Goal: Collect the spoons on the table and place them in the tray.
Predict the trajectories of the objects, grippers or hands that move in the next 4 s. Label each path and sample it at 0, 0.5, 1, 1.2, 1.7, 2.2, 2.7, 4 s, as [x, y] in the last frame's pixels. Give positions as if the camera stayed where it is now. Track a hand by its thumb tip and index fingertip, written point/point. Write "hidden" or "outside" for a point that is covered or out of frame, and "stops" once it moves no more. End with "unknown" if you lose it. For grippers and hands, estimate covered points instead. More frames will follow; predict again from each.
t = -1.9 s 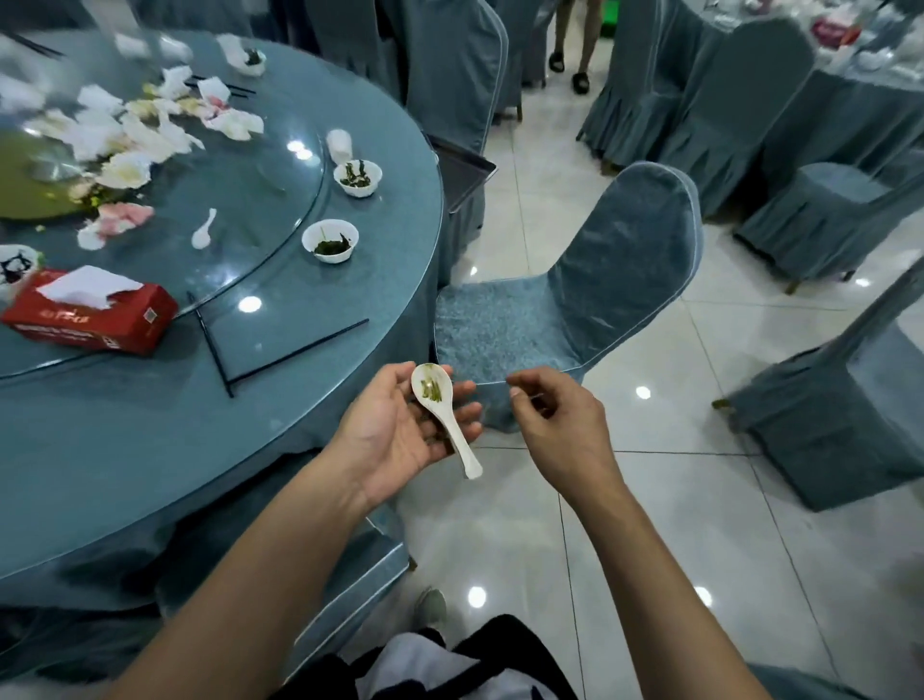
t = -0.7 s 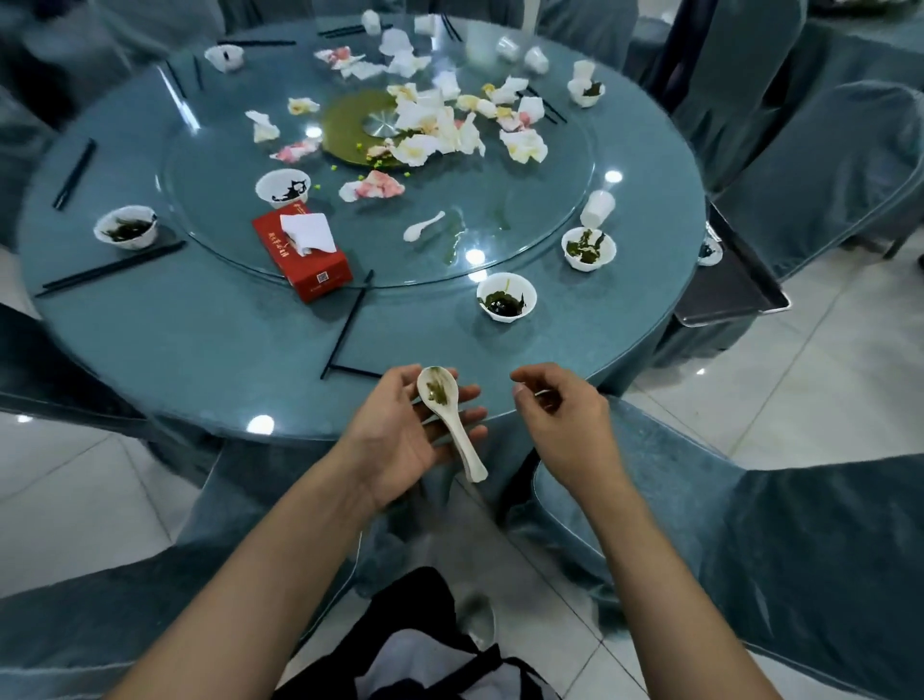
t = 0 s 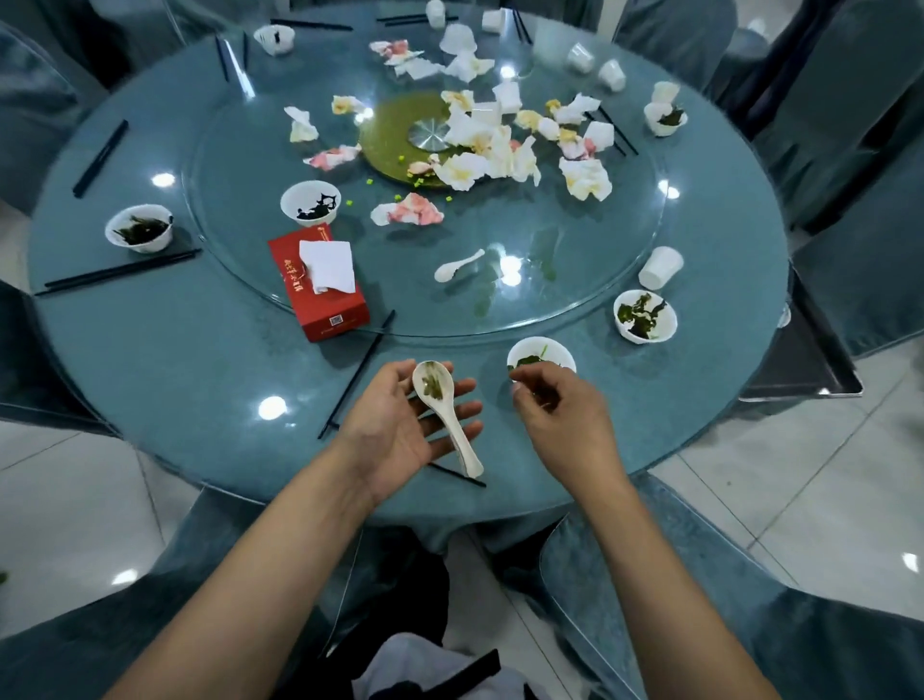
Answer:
white ceramic spoon with green residue: [446, 413] [423, 319] [420, 287] [419, 280] [415, 279] [412, 284] [409, 286] [439, 277]
white ceramic spoon: [456, 267] [456, 267] [456, 267] [456, 267] [454, 268] [451, 277] [452, 280] [442, 292]
left hand: [417, 367]/[454, 373] [399, 283]/[431, 291] [397, 257]/[425, 264] [396, 252]/[423, 258] [393, 254]/[418, 260] [391, 259]/[415, 267] [388, 260]/[412, 268] [434, 271]/[455, 273]
right hand: [517, 382]/[511, 374] [492, 299]/[486, 295] [480, 267]/[474, 265] [475, 257]/[469, 255] [463, 263]/[457, 254] [459, 271]/[451, 262] [458, 271]/[456, 268] [452, 292]/[445, 285]

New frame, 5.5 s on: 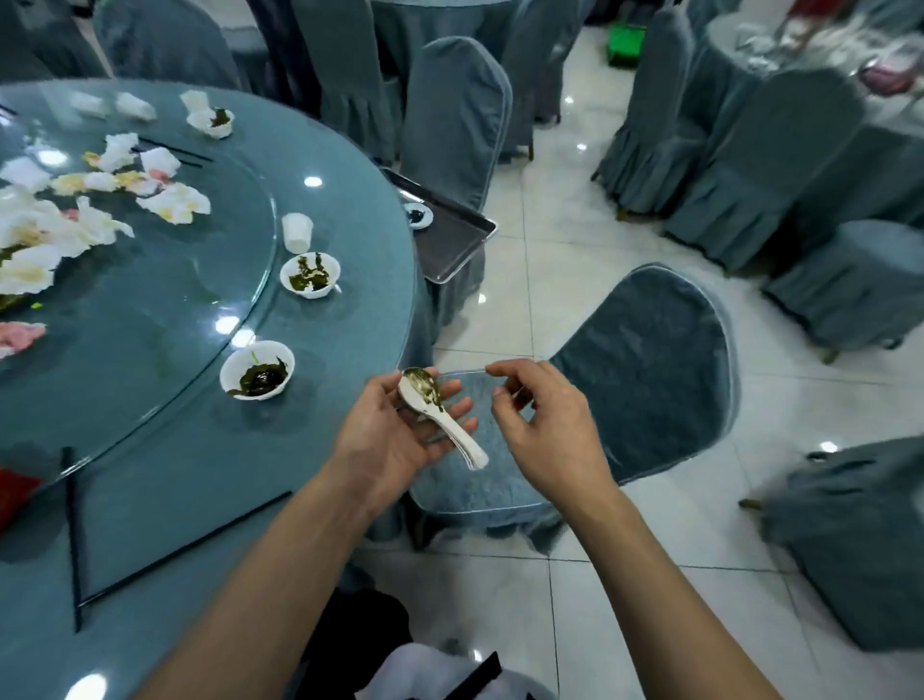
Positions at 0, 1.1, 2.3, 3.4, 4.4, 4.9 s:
white ceramic spoon with green residue: [432, 401] [829, 373] [893, 295] [721, 174] [631, 123] [575, 123]
white ceramic spoon: [439, 417] [828, 386] [900, 305] [730, 179] [639, 123] [581, 122]
left hand: [409, 380]/[444, 379] [821, 346]/[835, 367] [889, 280]/[888, 282] [713, 168]/[715, 165] [622, 132]/[623, 130] [566, 130]/[562, 134]
right hand: [497, 389]/[487, 371] [906, 406]/[902, 387] outside [774, 160]/[769, 169] [652, 122]/[652, 114] [588, 110]/[589, 105]

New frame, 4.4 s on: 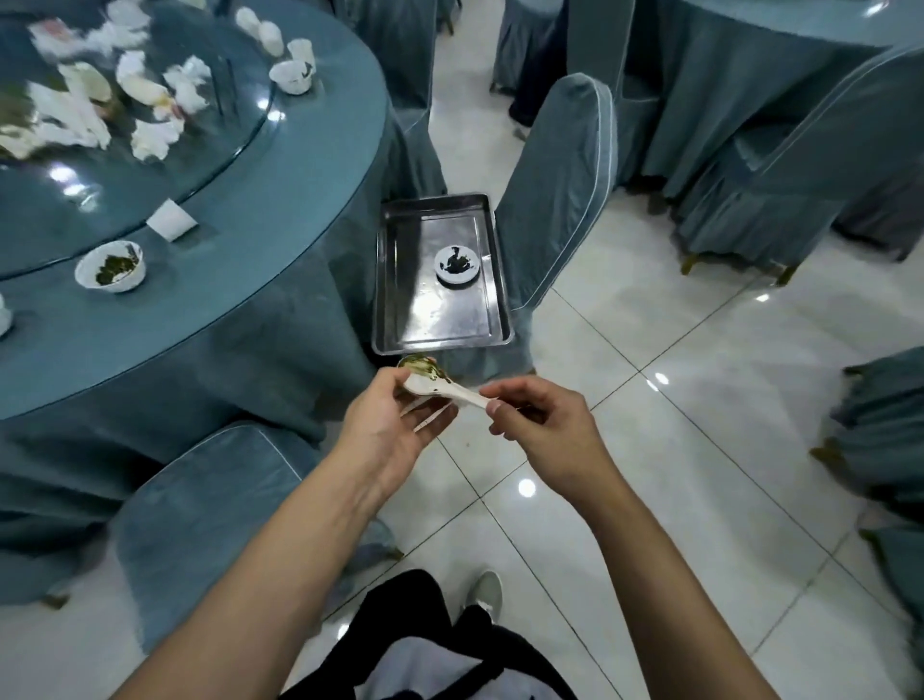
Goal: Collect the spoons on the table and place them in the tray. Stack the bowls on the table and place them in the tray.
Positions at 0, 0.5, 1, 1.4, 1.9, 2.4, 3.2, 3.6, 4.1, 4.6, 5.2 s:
white ceramic spoon with green residue: [436, 378] [424, 307] [408, 226] [424, 222] [451, 218] [455, 237] [458, 263] stops
white ceramic spoon: [449, 390] [435, 311] [415, 226] [430, 220] [456, 217] [460, 237] [462, 264] stops
left hand: [415, 378]/[433, 377] [398, 305]/[409, 305] [380, 224]/[392, 223] [393, 216]/[404, 217] [425, 214]/[433, 214] [435, 236]/[439, 237] [443, 257]/[445, 257] [446, 260]/[446, 260] [446, 252]/[448, 251] [442, 225]/[447, 215] [425, 179]/[429, 164]
right hand: [490, 406]/[481, 394] [477, 298]/[471, 291] [454, 212]/[445, 206] [468, 209]/[461, 206] [489, 208]/[483, 202] [488, 230]/[482, 220] [476, 263]/[478, 263] [470, 266]/[478, 269] [470, 257]/[478, 255] [465, 228]/[467, 220] [452, 174]/[449, 164]

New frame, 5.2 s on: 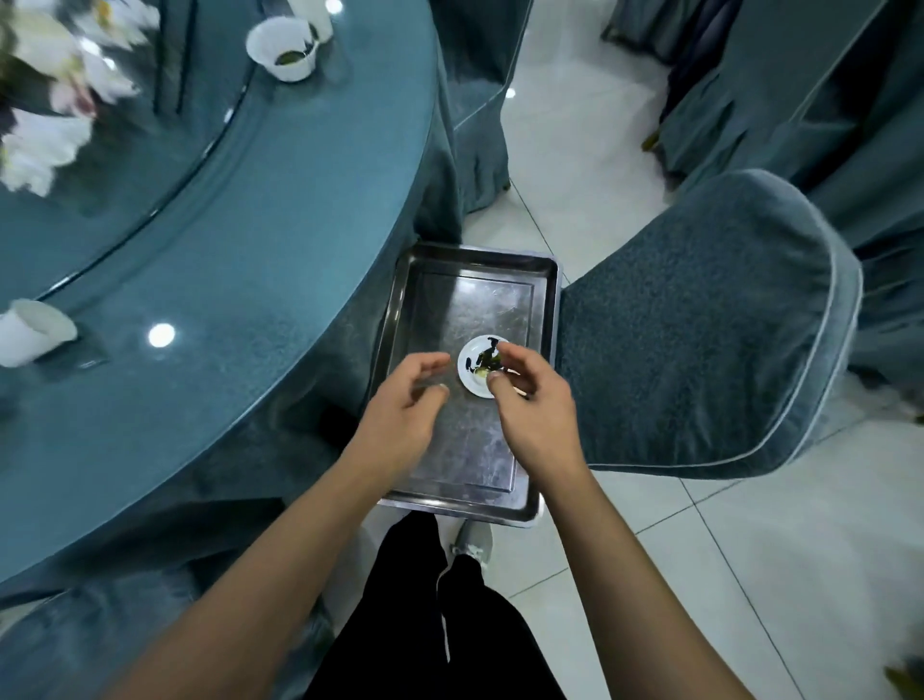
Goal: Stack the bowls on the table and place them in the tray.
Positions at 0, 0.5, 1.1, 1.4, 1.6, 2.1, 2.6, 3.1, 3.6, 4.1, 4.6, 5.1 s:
left hand: [439, 388]/[454, 357] [359, 396]/[370, 360] [229, 414]/[225, 379] [148, 423]/[152, 379] [76, 432]/[85, 383] outside outside outside outside outside outside outside
right hand: [493, 376]/[493, 346] [425, 358]/[419, 320] [292, 358]/[273, 328] [210, 361]/[195, 331] [152, 366]/[138, 335] outside outside outside outside outside outside outside

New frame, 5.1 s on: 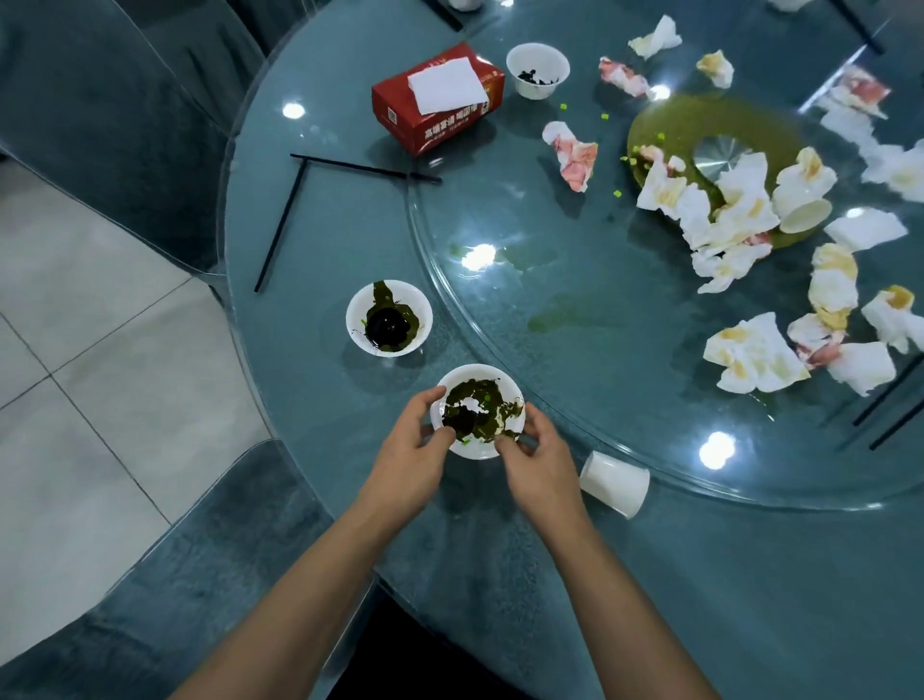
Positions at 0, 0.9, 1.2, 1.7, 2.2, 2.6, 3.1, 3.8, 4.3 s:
white bowl with green scraps: [476, 410] [394, 310] [391, 315] [392, 320] [401, 323] [407, 354] [368, 465] outside outside
left hand: [445, 424]/[447, 387] [360, 323]/[353, 291] [365, 326]/[358, 293] [361, 327]/[356, 296] [368, 333]/[366, 298] [366, 374]/[363, 336] [315, 538]/[303, 487] outside outside
right hand: [496, 435]/[508, 396] [410, 325]/[425, 294] [401, 330]/[416, 305] [405, 330]/[428, 300] [417, 336]/[421, 308] [426, 374]/[441, 335] [403, 494]/[411, 441] outside/[71, 665] outside

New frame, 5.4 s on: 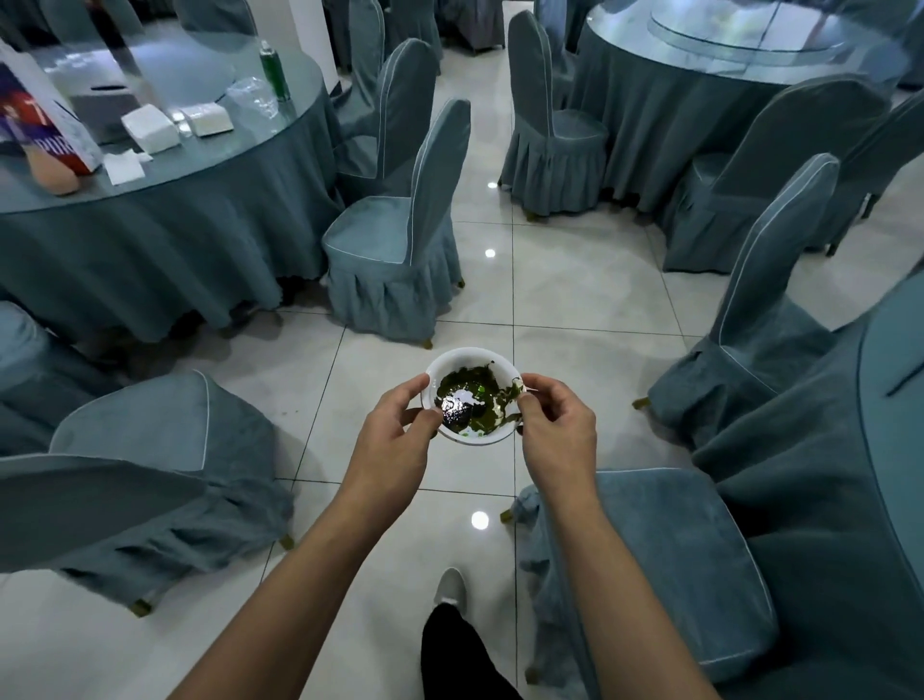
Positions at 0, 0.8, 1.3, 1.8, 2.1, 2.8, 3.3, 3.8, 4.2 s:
white bowl with green scraps: [472, 395] [531, 251] [584, 198] [599, 151] [625, 142] [746, 119] [799, 105] [819, 77] [845, 68]
left hand: [432, 406]/[431, 373] [502, 247]/[510, 226] [557, 186]/[564, 175] [577, 132]/[588, 127] [601, 127]/[612, 122] [725, 105]/[736, 101] [778, 92]/[790, 89] [803, 61]/[815, 61] [831, 55]/[842, 55]
right hand: [523, 390]/[519, 374] [572, 260]/[572, 250] [617, 213]/[620, 204] [630, 165]/[632, 159] [653, 157]/[655, 149] [776, 132]/[780, 124] [825, 120]/[829, 111] [843, 92]/[845, 83] [870, 81]/[872, 70]

